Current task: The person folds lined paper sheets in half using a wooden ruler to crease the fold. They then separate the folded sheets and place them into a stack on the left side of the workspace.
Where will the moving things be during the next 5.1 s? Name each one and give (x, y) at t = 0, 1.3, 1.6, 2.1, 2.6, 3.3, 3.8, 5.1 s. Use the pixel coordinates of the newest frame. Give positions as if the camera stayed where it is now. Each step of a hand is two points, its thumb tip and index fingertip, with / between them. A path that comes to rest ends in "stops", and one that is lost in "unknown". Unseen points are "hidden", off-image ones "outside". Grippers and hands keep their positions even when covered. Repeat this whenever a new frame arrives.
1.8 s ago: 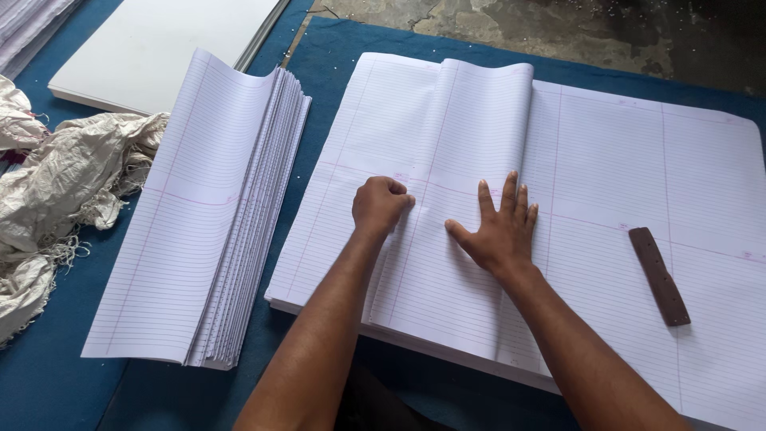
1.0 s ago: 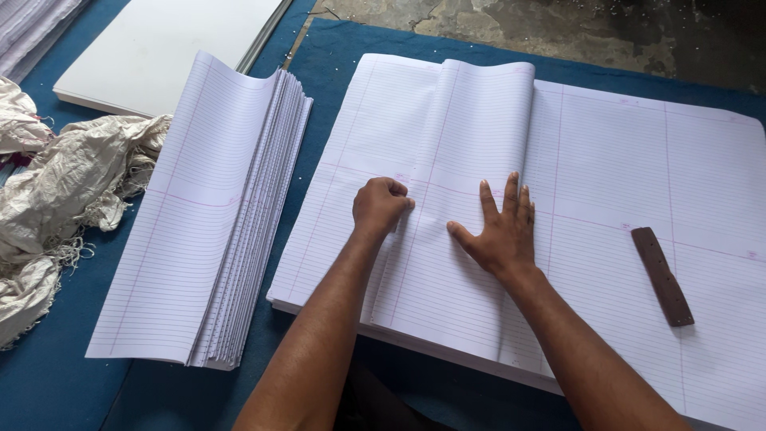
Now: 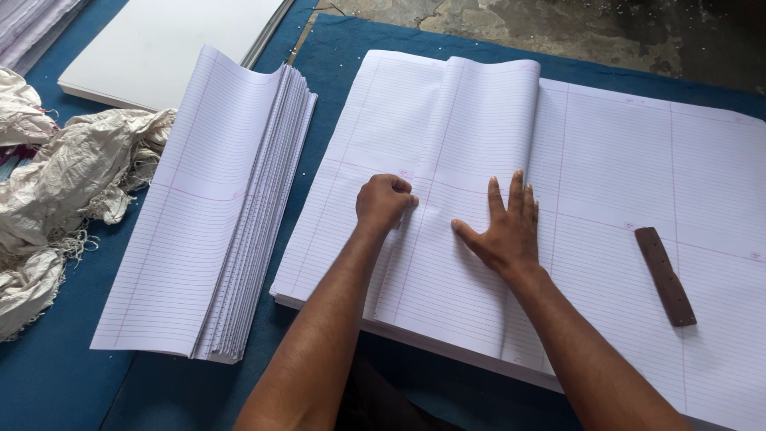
dark wooden ruler: (666, 277) (666, 277) (667, 277) (541, 231) (531, 249) (540, 137) (547, 93) (535, 180)
bunch of lined paper sheets: (461, 199) (466, 198) (468, 198) stops
left hand: (417, 199)/(408, 192) (442, 229)/(433, 207) (445, 231)/(434, 196) (444, 230)/(436, 180) (445, 230)/(436, 162) (440, 235)/(448, 163) (440, 234)/(448, 163) (440, 231)/(447, 177)
right hand: (454, 226)/(496, 181) (640, 265)/(667, 257) (643, 284)/(667, 279) (541, 238)/(523, 211) (518, 261)/(513, 233) (531, 153)/(533, 129) (541, 110)/(551, 88) (526, 193)/(523, 168)

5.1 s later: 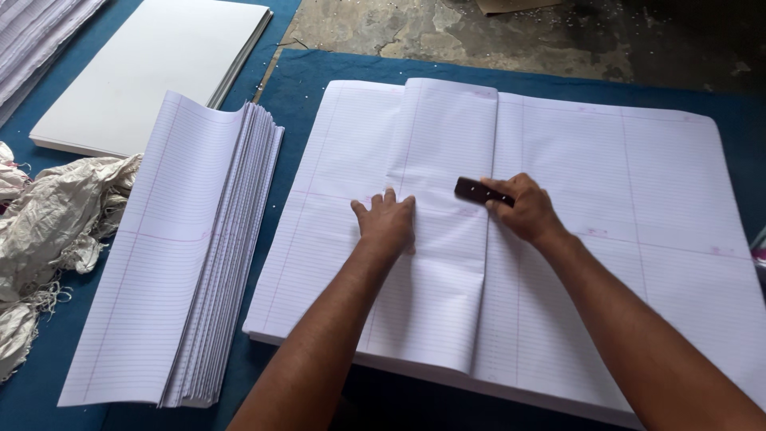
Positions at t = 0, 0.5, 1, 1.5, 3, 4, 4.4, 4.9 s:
dark wooden ruler: (491, 195) (479, 280) (480, 349) (509, 320) outside stops
bunch of lined paper sheets: (438, 215) (435, 218) (434, 218) (435, 217) (433, 224) (531, 232) (483, 228) (445, 220)
left hand: (409, 250)/(412, 198) (400, 245)/(398, 226) (406, 248)/(399, 226) (404, 249)/(398, 228) (469, 252)/(476, 216) (497, 207)/(491, 157) (436, 228)/(415, 204) (396, 228)/(387, 201)
right hand: (488, 206)/(483, 182) (478, 287)/(468, 264) (486, 353)/(462, 330) (504, 328)/(489, 300) (757, 336)/outside (552, 275)/(527, 288) (515, 281)/(517, 275) (451, 269)/(468, 254)

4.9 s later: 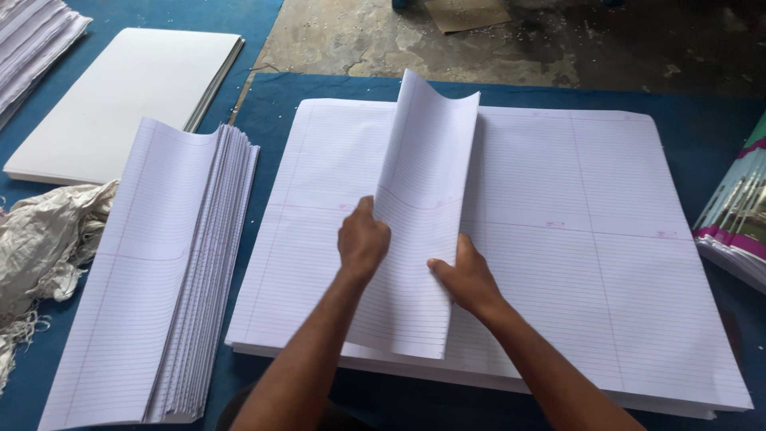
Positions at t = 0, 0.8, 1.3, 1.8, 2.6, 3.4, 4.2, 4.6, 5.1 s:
bunch of lined paper sheets: (419, 213) (189, 226) (145, 261) (157, 258) (163, 250) stops
left hand: (377, 227)/(367, 203) (152, 234)/(138, 207) (108, 280)/(97, 258) (129, 278)/(105, 260) (166, 249)/(116, 217) (435, 238)/(424, 211) (598, 284)/(590, 267) (660, 307)/(646, 289) (649, 301)/(639, 290)
right hand: (430, 260)/(445, 246) (202, 286)/(226, 265) (155, 322)/(183, 297) (165, 319)/(209, 281) (184, 291)/(225, 252) (444, 255)/(451, 240) (695, 318)/(716, 323) (700, 342)/(707, 341) (705, 341)/(719, 341)

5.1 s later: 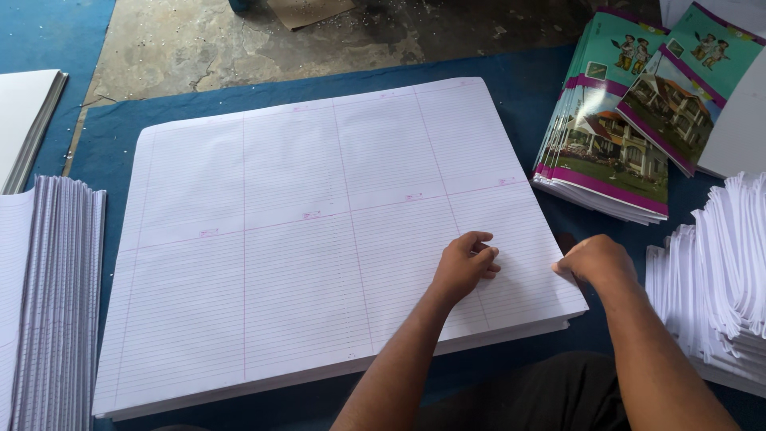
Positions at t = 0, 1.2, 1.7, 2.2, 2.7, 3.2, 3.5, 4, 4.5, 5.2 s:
left hand: (494, 248)/(490, 239) (495, 239)/(492, 231) (496, 240)/(493, 231) (498, 239)/(494, 231) (495, 206)/(487, 207) (455, 181)/(474, 194) (448, 173)/(468, 185) (439, 165)/(462, 175) (449, 164)/(462, 173) (493, 172)/(472, 170)
right hand: (555, 268)/(566, 264) (561, 273)/(570, 252) (563, 274)/(569, 254) (567, 275)/(574, 260) (566, 279)/(584, 304) (503, 323)/(521, 320) (547, 327)/(564, 324) (555, 327)/(584, 329) stops

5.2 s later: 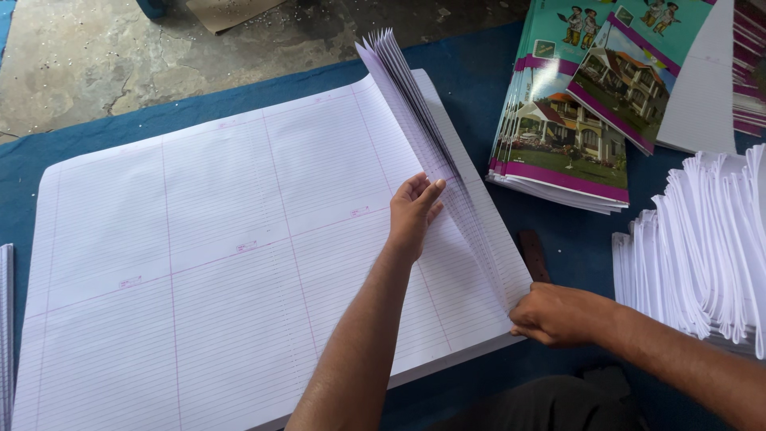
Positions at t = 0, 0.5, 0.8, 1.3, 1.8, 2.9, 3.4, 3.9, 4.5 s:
left hand: (442, 181)/(424, 178) (442, 203)/(433, 177) (454, 191)/(443, 185) (447, 197)/(428, 179) (444, 197)/(446, 181) (446, 190)/(449, 199) (440, 188)/(418, 166) (442, 182)/(437, 177) (385, 196)/(384, 202)
right hand: (513, 338)/(541, 340) (513, 341)/(541, 342) (513, 342)/(538, 344) (511, 342)/(537, 345) (511, 342)/(535, 343) (468, 245)/(491, 231) (493, 200)/(489, 210) (497, 217)/(502, 224) (389, 226)/(397, 224)

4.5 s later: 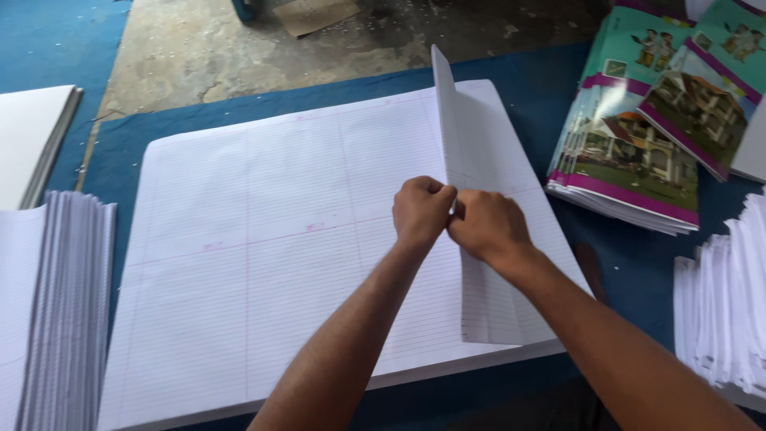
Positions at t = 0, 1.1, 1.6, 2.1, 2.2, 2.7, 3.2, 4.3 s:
bunch of lined paper sheets: (356, 224) (287, 232) (242, 243) (237, 245) stops
left hand: (448, 191)/(445, 198) (203, 249)/(200, 251) (141, 262)/(140, 266) (135, 265)/(135, 269) (135, 267)/(135, 272) (133, 268)/(134, 270) (132, 270)/(133, 271) (294, 289)/(273, 223)
right hand: (450, 220)/(458, 219) (338, 249)/(358, 198) (305, 253)/(325, 202) (301, 253)/(321, 204) (303, 245)/(321, 203) (311, 224)/(328, 190) (310, 235)/(316, 194) (382, 220)/(410, 204)

